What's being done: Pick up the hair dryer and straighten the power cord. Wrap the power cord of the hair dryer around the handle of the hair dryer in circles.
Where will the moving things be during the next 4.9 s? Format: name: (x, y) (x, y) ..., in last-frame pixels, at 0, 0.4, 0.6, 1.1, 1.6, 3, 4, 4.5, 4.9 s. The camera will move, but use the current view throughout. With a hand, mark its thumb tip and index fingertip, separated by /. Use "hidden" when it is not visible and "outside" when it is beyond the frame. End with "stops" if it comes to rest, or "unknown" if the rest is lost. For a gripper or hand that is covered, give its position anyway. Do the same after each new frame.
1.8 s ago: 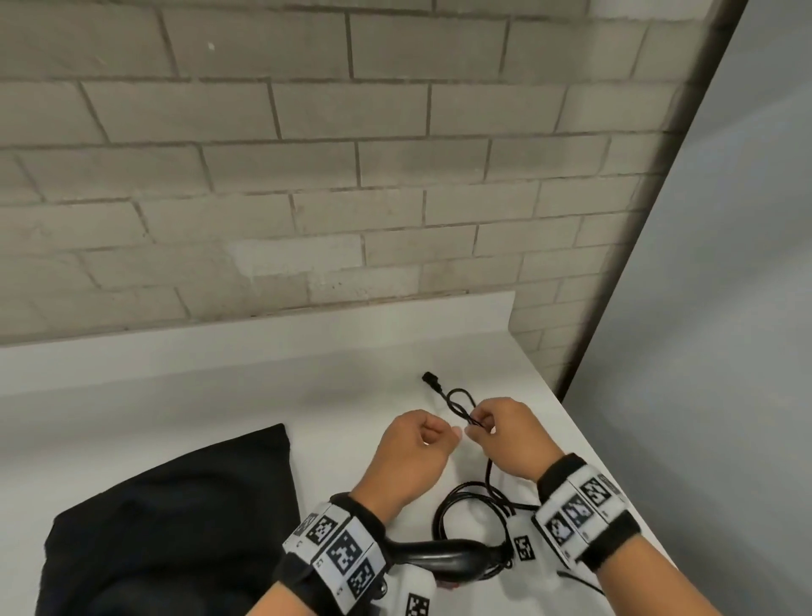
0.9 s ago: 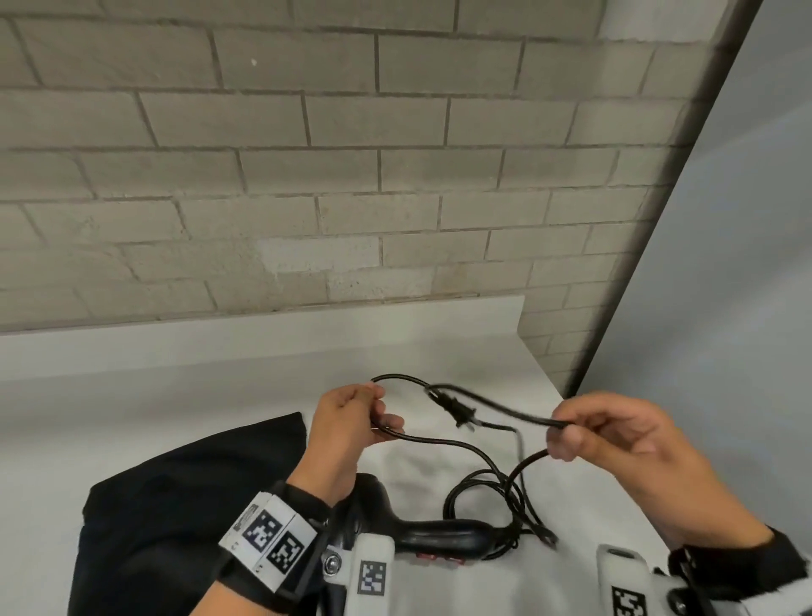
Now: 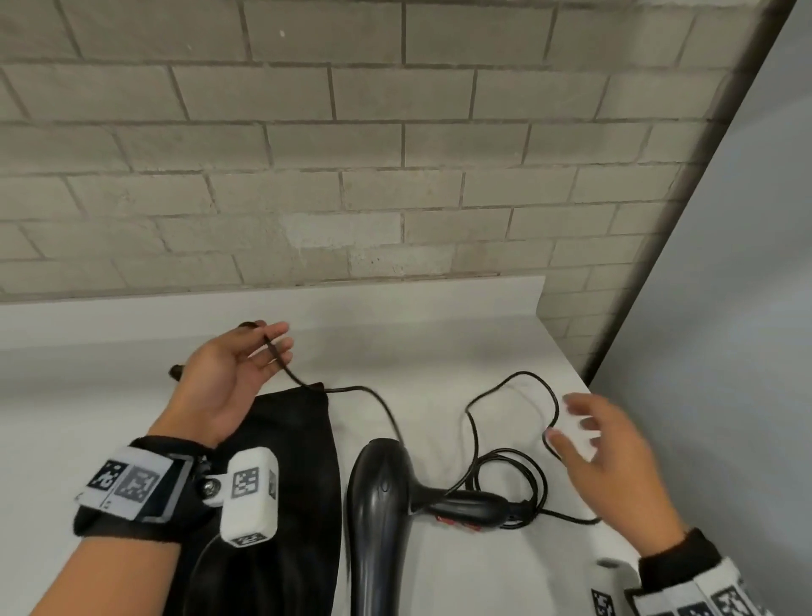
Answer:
black hair dryer with power cord: (387, 502) (386, 504) (381, 498) (401, 498) (312, 542) (292, 546) (297, 575) stops
left hand: (263, 331)/(269, 328) (377, 358)/(379, 358) (416, 393)/(406, 408) (441, 543)/(443, 486) (341, 569)/(336, 530) (234, 394)/(280, 378) (289, 405)/(346, 426) (286, 416)/(338, 440) (290, 419)/(340, 423)
right hand: (549, 432)/(557, 404) (465, 534)/(459, 486) (453, 526)/(448, 482) (419, 536)/(414, 440) (424, 534)/(447, 542) (491, 443)/(474, 445) (346, 401)/(336, 384) (348, 386)/(334, 396) (344, 399)/(321, 393)

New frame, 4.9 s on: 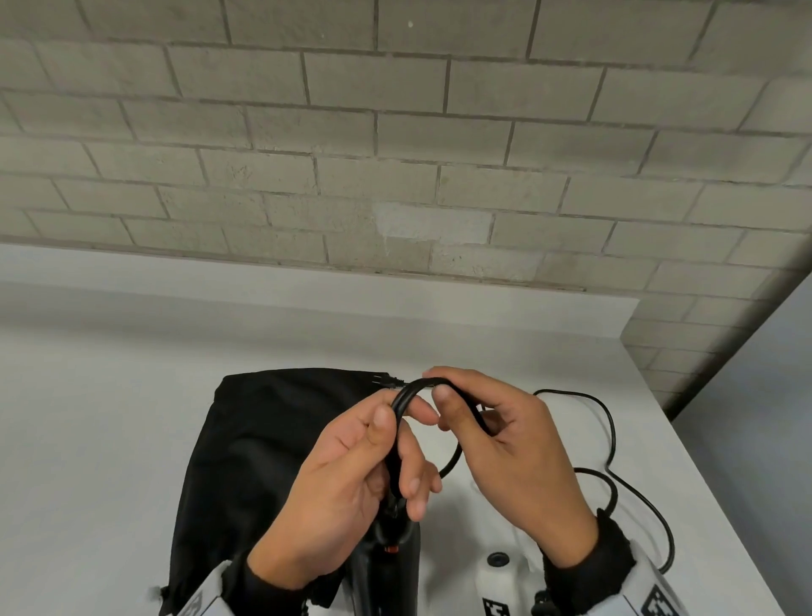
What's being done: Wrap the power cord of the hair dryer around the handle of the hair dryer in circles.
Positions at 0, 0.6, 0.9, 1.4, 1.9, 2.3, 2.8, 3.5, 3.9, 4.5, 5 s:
black hair dryer with power cord: (387, 552) (378, 530) (378, 530) (380, 540) (382, 544) (380, 546) (389, 549) (385, 550) (381, 552) (382, 553) (386, 545)
left hand: (393, 402)/(435, 416) (314, 380)/(342, 396) (320, 387)/(347, 388) (347, 387)/(389, 396) (361, 406)/(399, 399) (355, 400)/(382, 401) (384, 400)/(412, 409) (412, 407)/(448, 413) (409, 409)/(433, 427) (411, 428)/(424, 448) (397, 416)/(411, 432)
right hand: (440, 393)/(418, 382) (479, 512)/(475, 493) (562, 497)/(544, 489) (576, 484)/(558, 464) (558, 510)/(557, 497) (540, 525)/(544, 519) (510, 527)/(501, 511) (432, 408)/(425, 390) (439, 401)/(406, 366) (448, 405)/(419, 395) (454, 409)/(435, 391)

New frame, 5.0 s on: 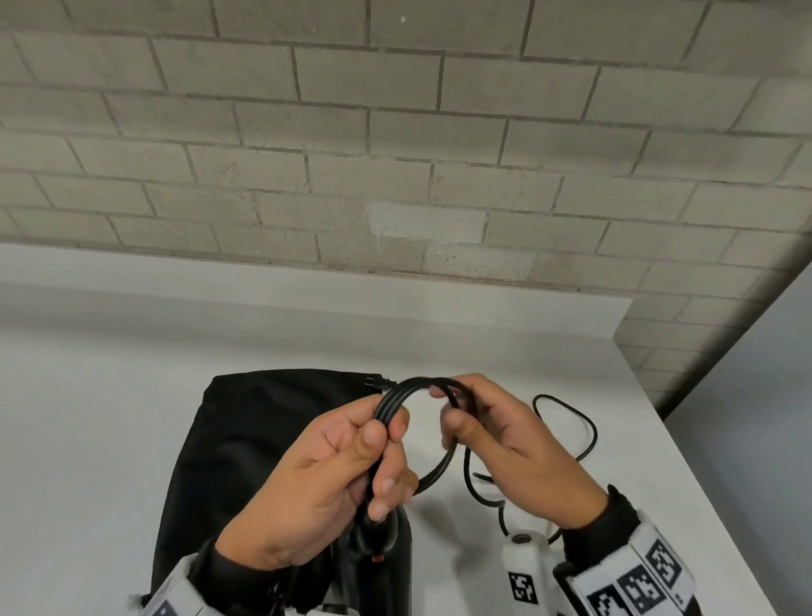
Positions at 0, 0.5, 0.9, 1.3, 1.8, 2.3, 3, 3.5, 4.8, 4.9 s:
black hair dryer with power cord: (377, 555) (372, 531) (376, 531) (383, 546) (375, 554) stops
left hand: (388, 421)/(403, 438) (334, 393)/(354, 396) (380, 400)/(391, 404) (415, 422)/(433, 435) (424, 421)/(447, 443) (414, 414)/(430, 441) (437, 434)/(457, 461) (430, 445)/(451, 469) (433, 471)/(446, 480) (432, 474)/(445, 485)
right hand: (447, 413)/(428, 394) (506, 501)/(491, 488) (524, 505)/(517, 494) (491, 470)/(488, 467) (468, 435)/(464, 387) (471, 461)/(472, 397) (442, 479)/(450, 400) (457, 455)/(436, 426) (464, 407)/(467, 398) (445, 407)/(451, 400)

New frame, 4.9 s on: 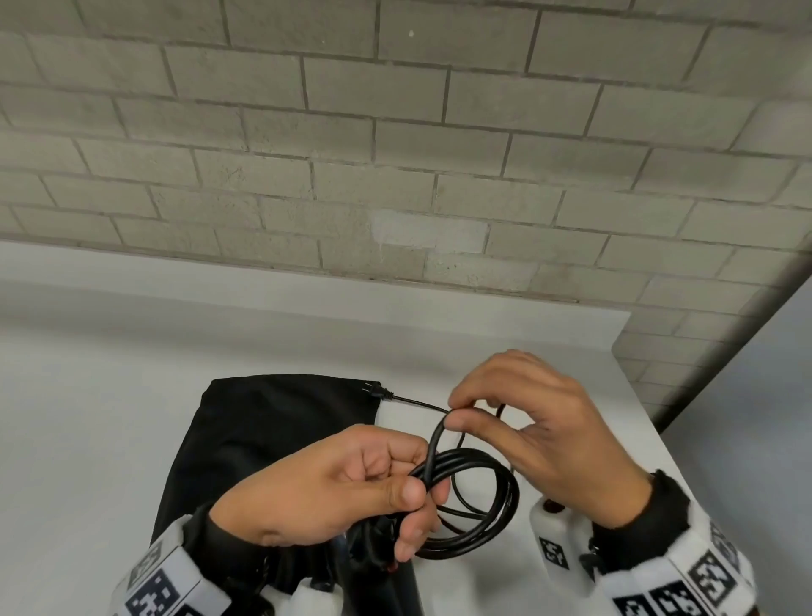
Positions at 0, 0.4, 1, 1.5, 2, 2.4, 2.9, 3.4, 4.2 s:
black hair dryer with power cord: (377, 565) (374, 559) (401, 584) (414, 585) (415, 568) (422, 535) (431, 537) (427, 535) (392, 530)
left hand: (433, 485)/(446, 496) (432, 454)/(438, 465) (424, 442)/(444, 421) (444, 433)/(454, 434) (436, 424)/(442, 417) (421, 400)/(428, 394) (432, 391)/(440, 391) (415, 375)/(421, 380) (403, 385)/(411, 387)
right hand: (447, 417)/(452, 411) (448, 469)/(436, 436) (466, 462)/(454, 456) (460, 465)/(450, 431) (459, 467)/(449, 464) (423, 497)/(413, 462) (481, 506)/(466, 488) (531, 536)/(492, 507) (602, 541)/(582, 564)

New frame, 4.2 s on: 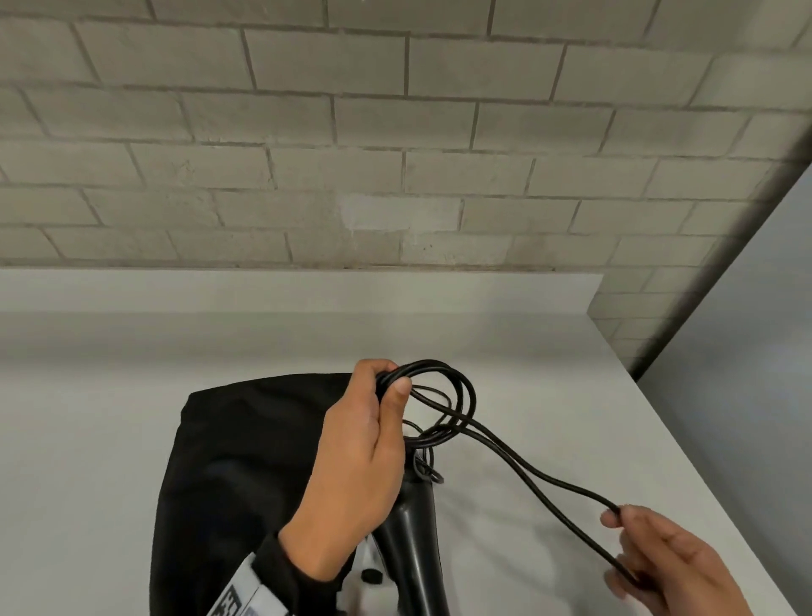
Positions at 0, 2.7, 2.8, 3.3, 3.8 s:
black hair dryer with power cord: (410, 527) (409, 500) (414, 502) (406, 505) (409, 498)
left hand: (407, 382)/(414, 382) (392, 357)/(394, 353) stops
right hand: (610, 503)/(591, 525) (548, 513)/(531, 468) (517, 492)/(509, 469) (445, 536)/(441, 526) (533, 550)/(522, 550)

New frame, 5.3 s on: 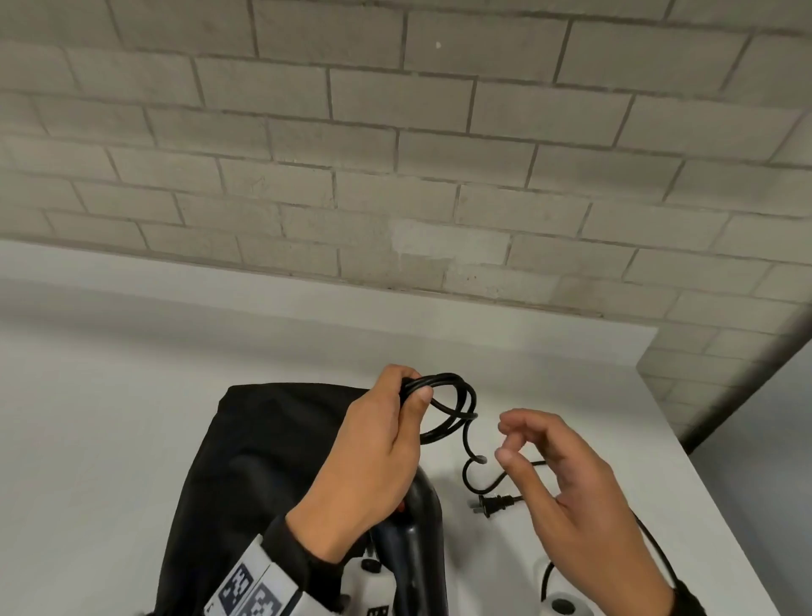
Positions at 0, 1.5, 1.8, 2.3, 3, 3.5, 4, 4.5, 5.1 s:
black hair dryer with power cord: (414, 533) (422, 563) (423, 557) (417, 553) (420, 545) (424, 551) (421, 535) (418, 536) (404, 516)
left hand: (429, 386)/(432, 396) (479, 422)/(470, 440) (466, 415)/(458, 442) (473, 429)/(466, 410) (457, 409)/(460, 412) (461, 418)/(481, 387) (450, 407)/(451, 410) (445, 407)/(452, 403) (395, 389)/(403, 385)
right hand: (500, 452)/(498, 432) (478, 377)/(473, 374) (468, 424)/(465, 392) (473, 428)/(462, 428) (466, 447)/(471, 432) (470, 463)/(466, 501) (498, 465)/(480, 461) (459, 522)/(462, 506) (468, 583)/(488, 575)

